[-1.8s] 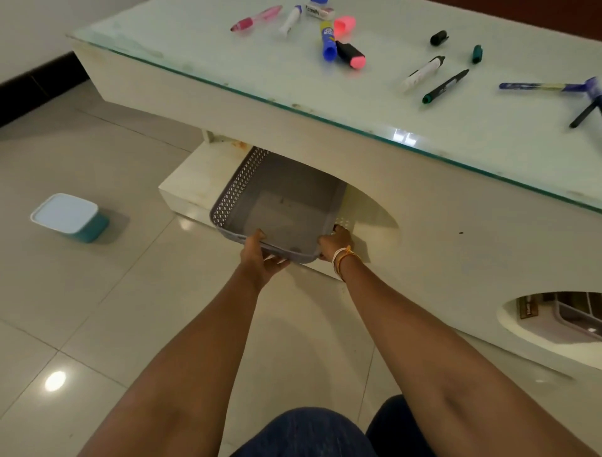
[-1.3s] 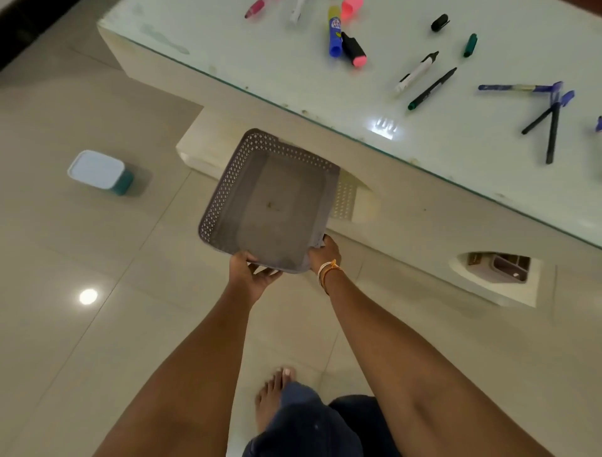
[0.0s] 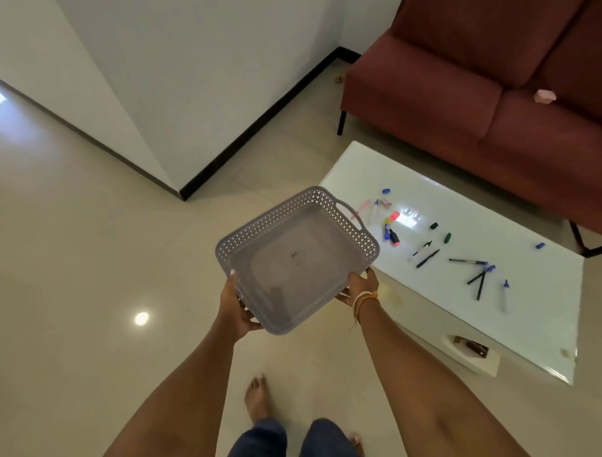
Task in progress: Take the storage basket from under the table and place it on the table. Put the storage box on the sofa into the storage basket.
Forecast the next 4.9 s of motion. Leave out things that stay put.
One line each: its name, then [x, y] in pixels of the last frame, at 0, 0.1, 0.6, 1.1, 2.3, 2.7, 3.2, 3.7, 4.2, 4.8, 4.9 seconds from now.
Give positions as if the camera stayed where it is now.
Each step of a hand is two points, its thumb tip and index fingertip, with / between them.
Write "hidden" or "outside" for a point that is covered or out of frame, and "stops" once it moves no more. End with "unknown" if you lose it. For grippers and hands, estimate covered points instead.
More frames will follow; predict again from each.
gray perforated storage basket: [296, 257] [287, 245] [270, 169] [252, 125] [320, 128] [347, 158] [350, 171] [358, 161] stops
left hand: [239, 270]/[256, 278] [221, 251]/[245, 262] [214, 167]/[234, 184] [197, 106]/[208, 119] [286, 98]/[287, 101] [330, 121]/[333, 124] [345, 133]/[348, 137] [352, 124]/[353, 126] [348, 100]/[356, 102] [382, 61]/[382, 64] [388, 57]/[388, 61]
right hand: [348, 279]/[360, 263] [335, 262]/[349, 249] [305, 187]/[322, 179] [271, 141]/[291, 141] [292, 133]/[299, 146] [316, 147]/[318, 152] [322, 153]/[319, 162] [331, 143]/[321, 153] [348, 116]/[350, 126] [385, 69]/[386, 76] [394, 65]/[394, 73]

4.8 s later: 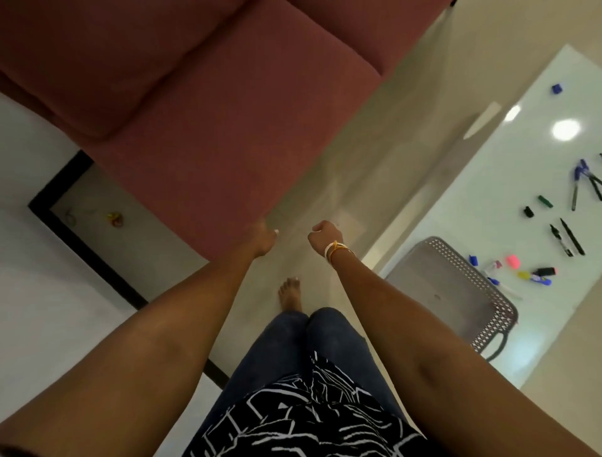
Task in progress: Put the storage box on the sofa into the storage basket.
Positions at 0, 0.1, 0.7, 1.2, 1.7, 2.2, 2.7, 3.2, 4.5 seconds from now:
small pink box: outside outside outside outside outside outside outside [369, 21] [434, 262]
left hand: [276, 230]/[262, 220] [269, 215]/[256, 207] [286, 98]/[269, 98] [319, 22]/[302, 27] outside outside outside [361, 24]/[355, 25] [416, 249]/[420, 239]
right hand: [314, 237]/[315, 231] [308, 217]/[309, 213] [327, 99]/[324, 104] [351, 14]/[348, 28] outside outside outside [374, 18]/[376, 22] [443, 268]/[446, 264]

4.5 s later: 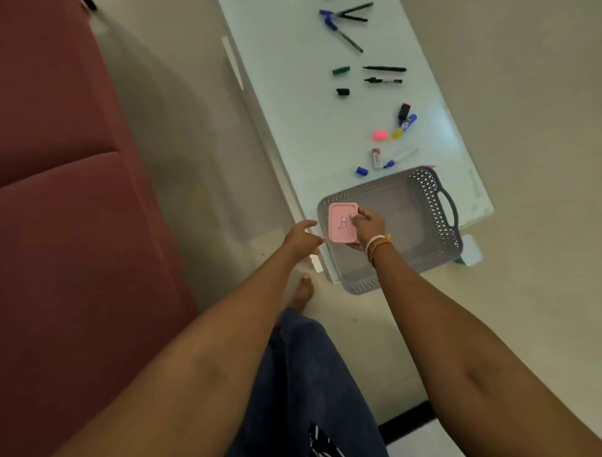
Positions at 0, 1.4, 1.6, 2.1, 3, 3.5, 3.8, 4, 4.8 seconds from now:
square blue lidded box: outside outside outside outside outside outside outside outside [116, 123]
left hand: [320, 238]/[313, 223] [179, 155]/[184, 165] [109, 123]/[107, 125] outside outside outside outside outside [102, 157]/[108, 154]
right hand: [353, 219]/[350, 211] [223, 151]/[228, 157] [154, 104]/[160, 113] outside outside outside outside outside [149, 136]/[145, 122]

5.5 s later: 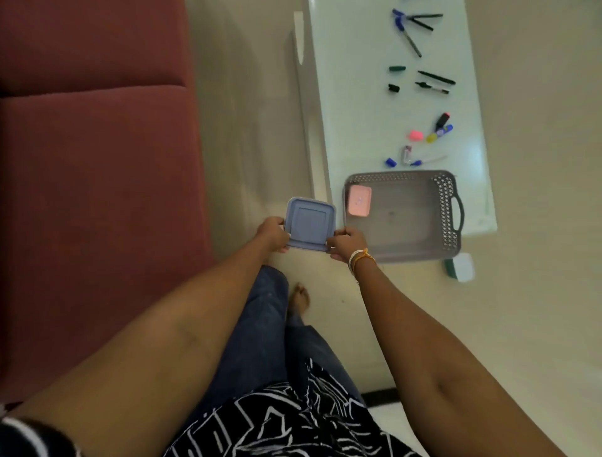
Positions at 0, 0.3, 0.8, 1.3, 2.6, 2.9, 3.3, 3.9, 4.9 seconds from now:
square blue lidded box: [310, 224] [356, 245] [367, 239] stops
teal box with white lid: [461, 268] [461, 268] [461, 268] [461, 268] [461, 268] [461, 268] [465, 268] [536, 287] [431, 240]
left hand: [287, 238]/[283, 225] [350, 259]/[338, 240] [348, 248]/[341, 217] [364, 273]/[373, 236] [514, 286]/[502, 274] [472, 267]/[462, 259] [462, 268]/[459, 264] [539, 282]/[523, 272] [420, 233]/[424, 225]
right hand: [328, 246]/[333, 239] [375, 266]/[373, 258] [388, 253]/[383, 251] [413, 284]/[414, 273] [524, 311]/[515, 307] [484, 287]/[486, 285] [476, 281]/[470, 278] [560, 310]/[550, 302] [430, 269]/[426, 267]

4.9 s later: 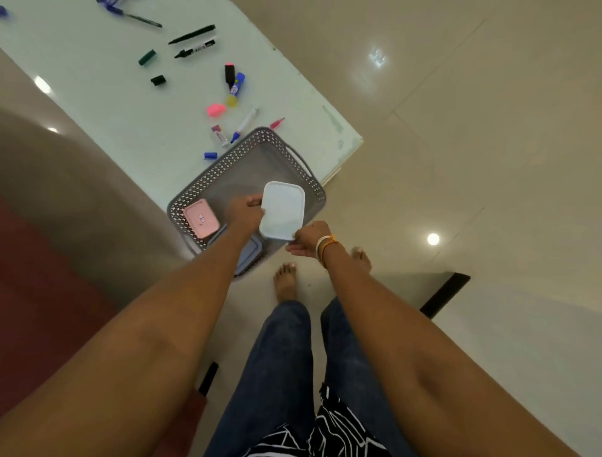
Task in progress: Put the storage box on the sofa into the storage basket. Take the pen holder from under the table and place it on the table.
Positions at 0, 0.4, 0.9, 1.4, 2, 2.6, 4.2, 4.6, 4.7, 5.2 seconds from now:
left hand: [258, 216]/[263, 201] [256, 214]/[271, 199] [282, 215]/[279, 192] [361, 157]/[348, 146] [367, 35]/[344, 47] outside outside outside outside outside
right hand: [296, 241]/[293, 240] [280, 238]/[278, 245] [302, 213]/[299, 220] [382, 153]/[377, 160] outside/[411, 11] outside unknown

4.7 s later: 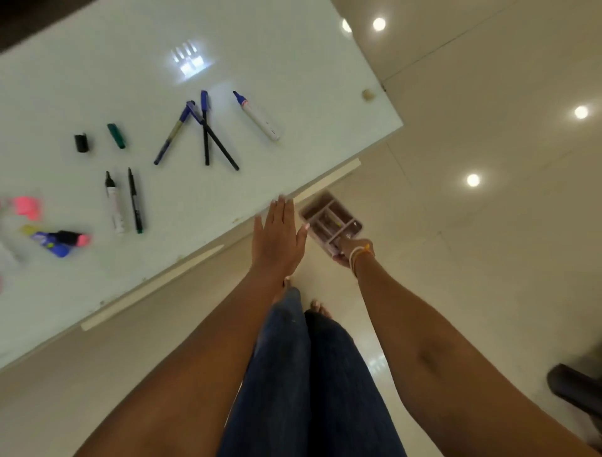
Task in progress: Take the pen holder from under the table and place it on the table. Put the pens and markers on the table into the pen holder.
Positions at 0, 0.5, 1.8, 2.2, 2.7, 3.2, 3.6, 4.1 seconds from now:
mauve divided pen holder: [331, 223] [291, 232] [196, 203] stops
white marker with blue tip: [257, 116] [257, 116] [257, 116] [253, 111] [163, 92] [161, 71] [83, 108] [85, 183]
blue marker cap: outside outside outside outside outside [175, 17] [134, 66] [65, 150]
left hand: [303, 224]/[287, 198] [250, 267]/[237, 247] [121, 135]/[121, 127] [154, 112]/[155, 108] [140, 75]/[159, 90] [156, 60]/[162, 69] [81, 99]/[90, 106] [91, 187]/[96, 182]
right hand: [332, 239]/[338, 246] [306, 253]/[312, 263] [227, 100]/[239, 102] [255, 119]/[270, 110] [167, 107]/[170, 109] [201, 7]/outside outside [34, 124]/[52, 145]

